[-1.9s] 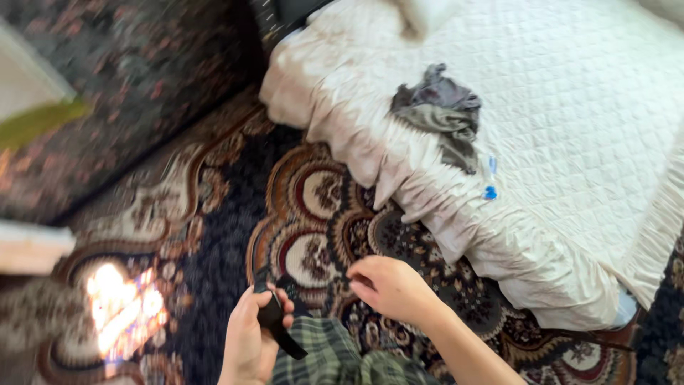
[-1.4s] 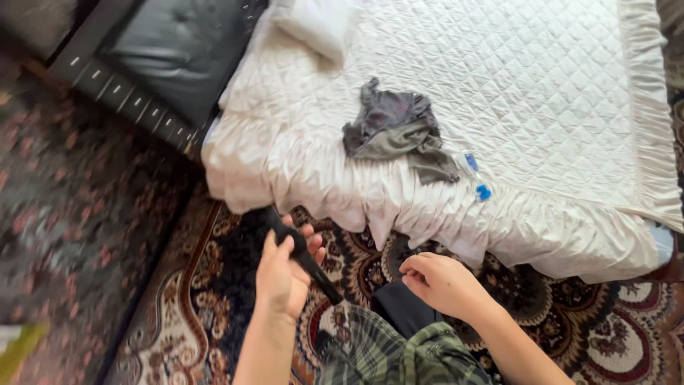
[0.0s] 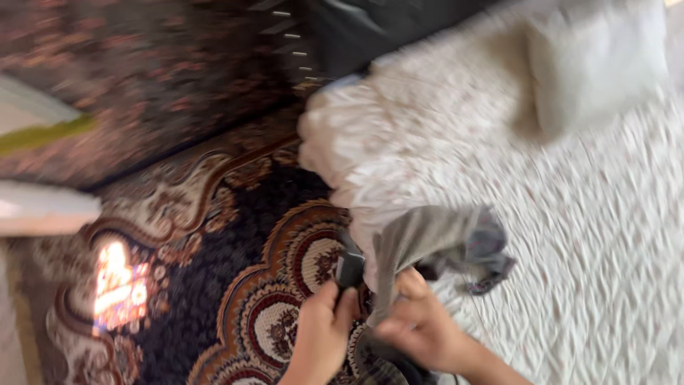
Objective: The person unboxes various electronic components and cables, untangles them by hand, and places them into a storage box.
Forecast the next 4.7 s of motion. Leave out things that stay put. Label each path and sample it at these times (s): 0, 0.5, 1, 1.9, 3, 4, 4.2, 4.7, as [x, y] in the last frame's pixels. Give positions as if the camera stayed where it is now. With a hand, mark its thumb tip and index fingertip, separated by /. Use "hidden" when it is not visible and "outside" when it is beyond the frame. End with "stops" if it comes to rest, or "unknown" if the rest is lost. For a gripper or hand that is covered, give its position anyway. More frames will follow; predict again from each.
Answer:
black smartwatch: [348, 269] outside outside outside outside outside outside outside
grey checked cloth: [438, 244] outside outside outside outside outside outside outside
left hand: [352, 296]/[352, 301] outside outside outside outside outside outside outside
right hand: [382, 324]/[380, 320] outside outside outside outside outside outside outside

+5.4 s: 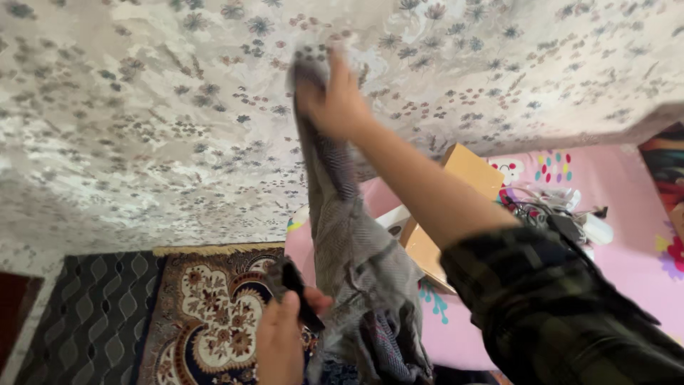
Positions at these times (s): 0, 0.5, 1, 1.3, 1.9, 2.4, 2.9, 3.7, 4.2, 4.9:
black smartwatch: [295, 287] [484, 244] outside [678, 155] [636, 161] [640, 161] [641, 155] [641, 159] [667, 164] [647, 160]
grey checked cloth: [358, 251] [312, 255] stops
open patterned shoebox: [667, 171] [667, 171] outside outside [682, 203] [673, 202] [667, 204] [660, 211] [648, 217] [629, 213]
left hand: [286, 297]/[310, 298] [474, 276]/[472, 263] outside/[631, 178] [666, 223]/[636, 196] [662, 227]/[633, 201] [660, 227]/[635, 202] [665, 226]/[639, 203] [669, 227]/[643, 202] [667, 229]/[641, 204] [666, 230]/[642, 219]
right hand: [305, 93]/[331, 47] [483, 258]/[458, 253] outside outside/[675, 171] [643, 166]/[637, 162] [619, 165]/[635, 159] [622, 163]/[637, 155] [622, 176]/[643, 161] [628, 173]/[635, 154] [671, 187]/[667, 163]

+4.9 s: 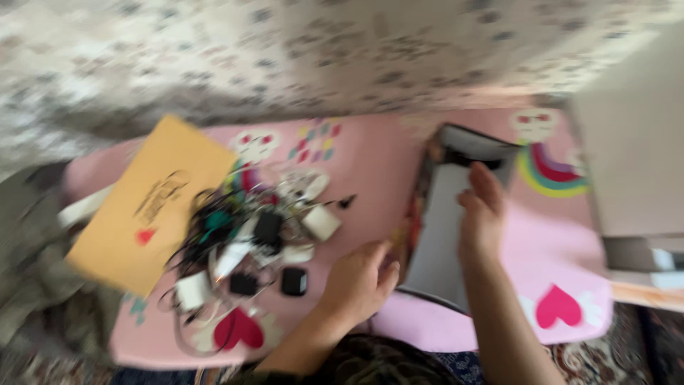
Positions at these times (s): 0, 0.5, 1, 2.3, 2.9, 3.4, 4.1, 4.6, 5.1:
open patterned shoebox: [454, 214] [454, 214] [454, 214] [454, 214] [454, 214] [454, 214] [452, 204] [580, 232] [552, 199]
tan shoebox lid: [155, 205] [155, 205] [168, 193] [27, 247] [33, 240] [50, 230] stops
clear plastic tray: hidden hidden hidden hidden hidden hidden [189, 200] [369, 241] [440, 251]
left hand: [395, 265]/[387, 245] [205, 273]/[190, 276] [130, 244]/[79, 212] outside [0, 258]/outside outside [118, 247]/[136, 232] [326, 268]/[334, 257] [409, 237]/[400, 215]
right hand: [464, 200]/[475, 168] [290, 234]/[286, 205] [216, 242]/[216, 219] [106, 293]/[95, 265] [102, 295]/[104, 270] [76, 277]/[81, 243] [334, 264]/[362, 240] [535, 289]/[554, 273] [512, 259]/[525, 232]

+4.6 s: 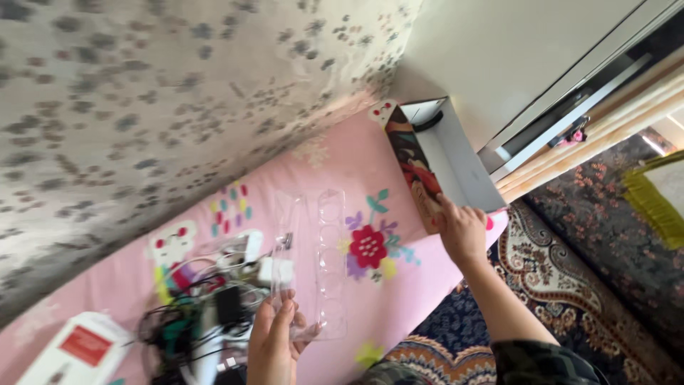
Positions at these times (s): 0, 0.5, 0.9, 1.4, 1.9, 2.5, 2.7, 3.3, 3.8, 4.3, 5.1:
open patterned shoebox: [440, 163] [407, 156] stops
clear plastic tray: [310, 262] [366, 234] [346, 190] [329, 197] stops
tangle of cables and chargers: [214, 315] [214, 315] [214, 315] [214, 315] [214, 315] [214, 315] [214, 315] [214, 315] [190, 335] [199, 345] [159, 357]
small whitish plastic nozzle: [257, 379] [257, 379] [257, 379] [257, 379] [257, 379] [257, 379] [253, 379] [267, 352] [281, 325] hidden hidden
left hand: [287, 305]/[288, 293] [336, 236]/[320, 226] [312, 266]/[295, 257] [258, 317]/[261, 312] outside outside outside outside/[156, 382] [188, 375]/[168, 359] outside outside
right hand: [439, 214]/[442, 196] [411, 202]/[408, 181] [377, 180]/[385, 170] [346, 232]/[340, 210] [237, 314]/[225, 294] [252, 370]/[242, 366] outside [300, 291]/[311, 294] [242, 304]/[220, 279] [262, 332]/[231, 316] [165, 326]/[176, 323]

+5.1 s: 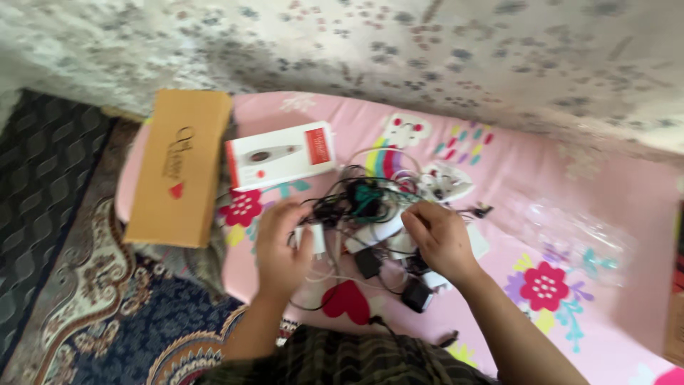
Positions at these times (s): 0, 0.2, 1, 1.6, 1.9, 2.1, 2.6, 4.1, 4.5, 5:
grey checked cloth: [192, 260] [192, 260] [217, 179] [317, 314] [253, 309] [320, 302] [433, 294] [468, 270] [449, 294] [418, 306]
tan shoebox lid: [180, 168] [188, 165] [131, 155] [163, 158] [188, 162] [194, 150] stops
small whitish plastic nozzle: hidden hidden hidden hidden hidden hidden hidden hidden [553, 272] [554, 240]
left hand: [303, 229]/[297, 210] [213, 213]/[160, 195] [116, 219]/[114, 213] [134, 209]/[138, 202] [164, 214]/[150, 208] [265, 240]/[265, 222] [453, 282]/[461, 270] [508, 223]/[507, 230] [469, 256]/[475, 265] [432, 274]/[439, 280]
right hand: [406, 215]/[408, 219] [372, 216]/[376, 229] [237, 205]/[244, 207] [337, 346]/[341, 327] [307, 331]/[299, 317] [368, 293]/[354, 281] [472, 304]/[474, 254] [501, 260]/[516, 236] [548, 280]/[561, 265] [556, 245]/[554, 234]

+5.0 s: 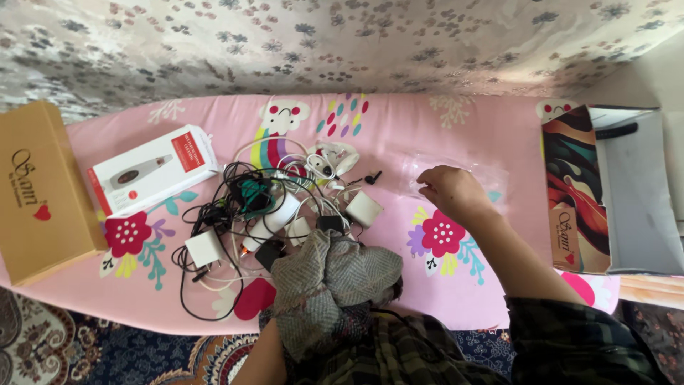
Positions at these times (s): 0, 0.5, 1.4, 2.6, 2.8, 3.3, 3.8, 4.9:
grey checked cloth: [331, 283] [334, 280] [336, 240] [343, 249] [355, 250] [419, 284] [402, 272] [382, 258]
left hand: [331, 251]/[340, 254] [325, 263]/[334, 263] [312, 208]/[331, 201] [342, 217]/[351, 217] [353, 213]/[368, 215] [430, 248]/[430, 224] [317, 187]/[315, 152] [395, 196]/[403, 196]
right hand: [424, 191]/[422, 182] [424, 180]/[419, 173] [344, 220]/[331, 199] [361, 239]/[355, 217] [375, 243]/[379, 223] [446, 193]/[453, 181] [434, 189]/[440, 182] [399, 218]/[407, 199]

